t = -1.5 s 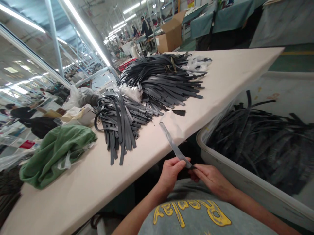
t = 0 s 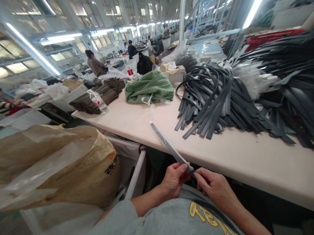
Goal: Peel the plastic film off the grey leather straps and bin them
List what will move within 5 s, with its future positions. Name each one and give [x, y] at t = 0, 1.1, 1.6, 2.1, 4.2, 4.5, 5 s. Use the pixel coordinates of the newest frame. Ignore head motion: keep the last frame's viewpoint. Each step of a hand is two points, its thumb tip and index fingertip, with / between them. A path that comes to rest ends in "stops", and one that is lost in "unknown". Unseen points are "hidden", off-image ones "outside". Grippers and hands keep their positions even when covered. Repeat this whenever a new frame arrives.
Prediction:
grey leather strap: [189, 168] [196, 174] [204, 174] [199, 178] hidden hidden hidden
clear plastic film sleeve: [164, 142] [170, 146] [179, 149] [194, 171] hidden hidden hidden
left hand: [185, 162]/[185, 162] [203, 178]/[202, 176] [213, 183]/[212, 183] [158, 118]/[162, 115] unknown
right hand: [194, 176]/[198, 186] [217, 198]/[209, 188] [221, 193]/[210, 185] [260, 222]/[246, 225] outside outside [265, 149]/[257, 146]

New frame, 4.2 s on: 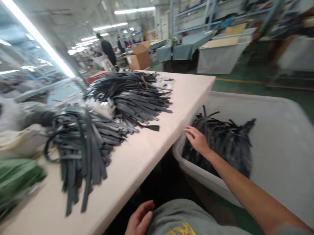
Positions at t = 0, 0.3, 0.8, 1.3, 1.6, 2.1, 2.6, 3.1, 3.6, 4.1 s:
clear plastic film sleeve: hidden hidden hidden [103, 110] [100, 111] [88, 169] [91, 187] [104, 192] [112, 195] [116, 185]
right hand: [187, 134]/[183, 132] [155, 139]/[150, 136] [131, 148]/[128, 149] [132, 147]/[128, 148] [131, 147]/[129, 148] [129, 148]/[125, 148] [98, 204]/[106, 203] [100, 227]/[110, 222] [92, 181]/[106, 179] [88, 157]/[95, 159]

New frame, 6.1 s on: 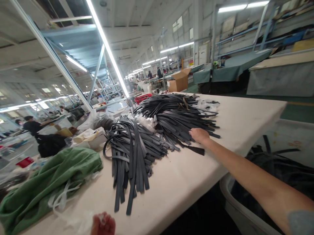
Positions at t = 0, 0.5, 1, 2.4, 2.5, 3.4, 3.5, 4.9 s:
clear plastic film sleeve: hidden [152, 175] [138, 180] [152, 191] [153, 191] [145, 194] [146, 201] outside
grey leather strap: [185, 130] [172, 165] [198, 223] [199, 225] [200, 225] outside outside outside
right hand: [186, 133]/[188, 134] [200, 211]/[207, 225] outside outside outside outside outside outside

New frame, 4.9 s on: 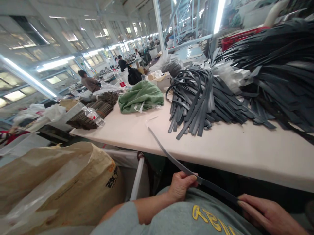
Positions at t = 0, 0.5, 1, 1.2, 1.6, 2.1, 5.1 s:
clear plastic film sleeve: [162, 148] [166, 151] [168, 148] [169, 145] [176, 149] [193, 175] hidden
grey leather strap: [206, 183] [203, 183] [200, 179] [200, 169] [197, 166] [201, 185] hidden
left hand: [197, 175]/[197, 174] [202, 178]/[202, 177] [202, 175]/[202, 176] [202, 168]/[200, 169] [205, 171]/[206, 171] [175, 128]/[179, 127] unknown

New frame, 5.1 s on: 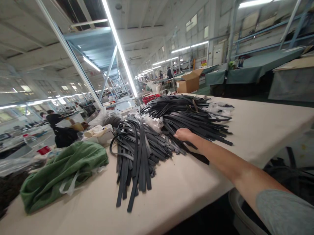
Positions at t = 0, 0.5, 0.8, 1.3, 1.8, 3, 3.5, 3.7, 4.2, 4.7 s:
grey leather strap: [172, 131] [186, 182] [194, 221] [222, 184] [216, 155] [180, 172] [179, 175] [177, 176] [178, 176] [198, 164]
clear plastic film sleeve: hidden hidden hidden hidden [153, 120] [179, 207] [187, 199] [189, 202] [192, 201] [184, 190]

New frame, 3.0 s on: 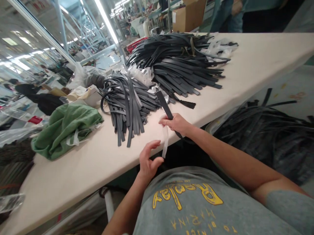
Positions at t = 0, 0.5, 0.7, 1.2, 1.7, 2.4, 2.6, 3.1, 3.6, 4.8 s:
grey leather strap: [168, 112] [167, 115] [165, 115] [166, 116] [185, 103] [196, 146] [197, 147] [196, 146] [193, 147] [129, 168]
clear plastic film sleeve: [165, 136] [172, 130] [174, 131] [176, 131] [170, 125] [167, 114] [167, 113] [165, 116] [169, 116] [34, 175]
left hand: [163, 152]/[160, 141] [176, 140]/[175, 138] [180, 143]/[180, 141] [188, 146]/[184, 144] [188, 137]/[186, 140] [181, 123]/[180, 127] [182, 124]/[180, 128] [181, 124]/[180, 128] [186, 131]/[183, 133] [79, 169]/[82, 169]
right hand: [158, 122]/[160, 123] [162, 124]/[162, 126] [163, 123]/[162, 125] [165, 123]/[164, 124] [183, 112]/[178, 119] [193, 153]/[197, 168] [193, 153]/[197, 170] [193, 153]/[195, 171] [189, 151]/[193, 169] [142, 171]/[145, 171]

